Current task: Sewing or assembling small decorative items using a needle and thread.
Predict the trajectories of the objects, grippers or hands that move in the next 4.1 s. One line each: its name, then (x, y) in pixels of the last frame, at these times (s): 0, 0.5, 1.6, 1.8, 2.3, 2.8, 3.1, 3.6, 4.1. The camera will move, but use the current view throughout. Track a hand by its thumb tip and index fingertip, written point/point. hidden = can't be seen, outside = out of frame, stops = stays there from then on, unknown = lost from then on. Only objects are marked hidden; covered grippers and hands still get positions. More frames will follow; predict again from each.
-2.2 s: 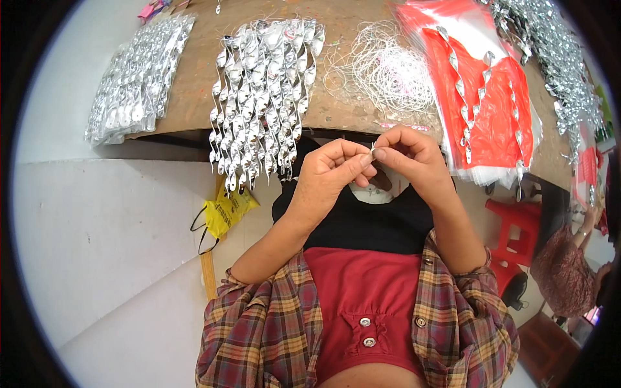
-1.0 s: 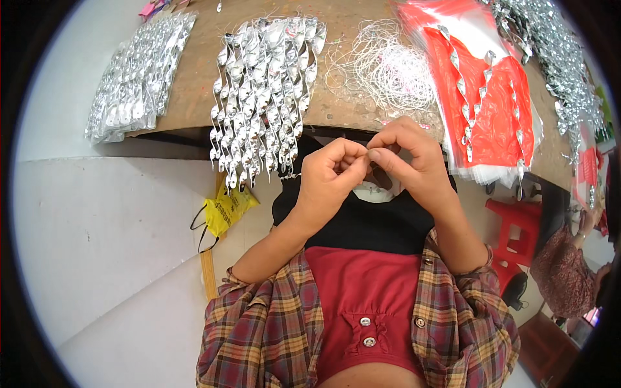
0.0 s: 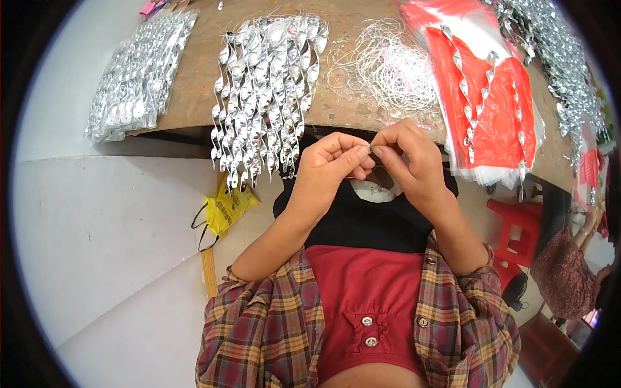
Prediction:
twisted silver spiral strip: hidden hidden hidden hidden hidden hidden (324, 176) (370, 172) (279, 95)
thin silver string: (371, 150) (373, 156) (381, 145) (380, 147) (377, 153) (383, 149) (382, 156) (437, 136) hidden
left hand: (363, 149)/(366, 148) (362, 152)/(366, 152) (362, 156)/(366, 153) (363, 156)/(366, 152) (362, 155)/(365, 153) (369, 165)/(376, 157) (363, 177)/(374, 165) (356, 181)/(361, 167) (288, 56)/(282, 35)
right hand: (381, 149)/(382, 145) (381, 152)/(381, 145) (401, 142)/(400, 137) (396, 146)/(394, 141) (375, 177)/(370, 150) (394, 146)/(392, 144) (397, 144)/(394, 144) (468, 111)/(460, 100) (432, 129)/(424, 119)

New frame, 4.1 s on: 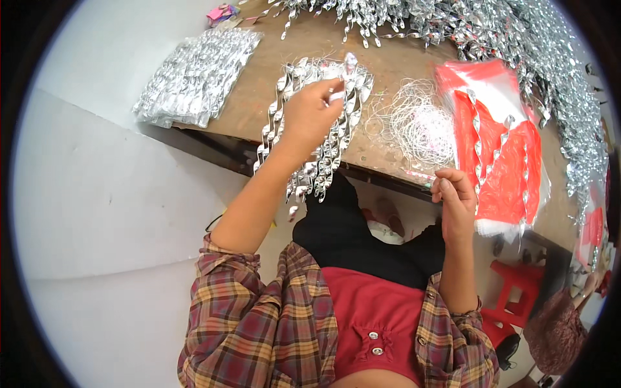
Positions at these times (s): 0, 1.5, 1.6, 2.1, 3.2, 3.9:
twisted silver spiral strip: (323, 131) (261, 118) (266, 114) stops
left hand: (337, 100)/(336, 80) (262, 171)/(270, 160) (261, 162)/(264, 152) (266, 157)/(266, 145) (270, 160)/(264, 143) (271, 160)/(267, 144)
right hand: (443, 181)/(438, 172) (357, 174)/(343, 166) (359, 173)/(345, 167) (345, 169)/(327, 164) (338, 149)/(328, 145) (354, 141)/(340, 138)

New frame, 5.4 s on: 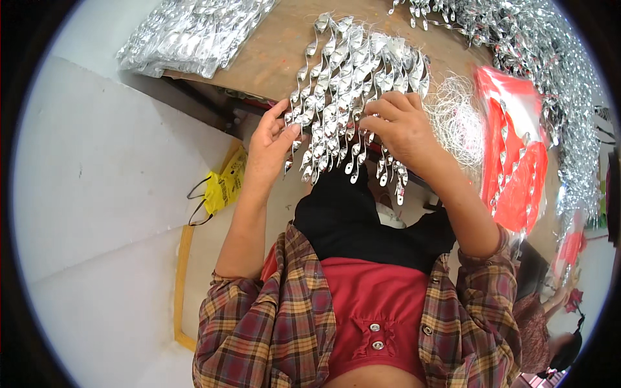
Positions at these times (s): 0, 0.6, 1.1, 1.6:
right hand: (381, 129)/(371, 125) (385, 129)/(377, 126) (351, 116)/(341, 114) (384, 114)/(372, 111)

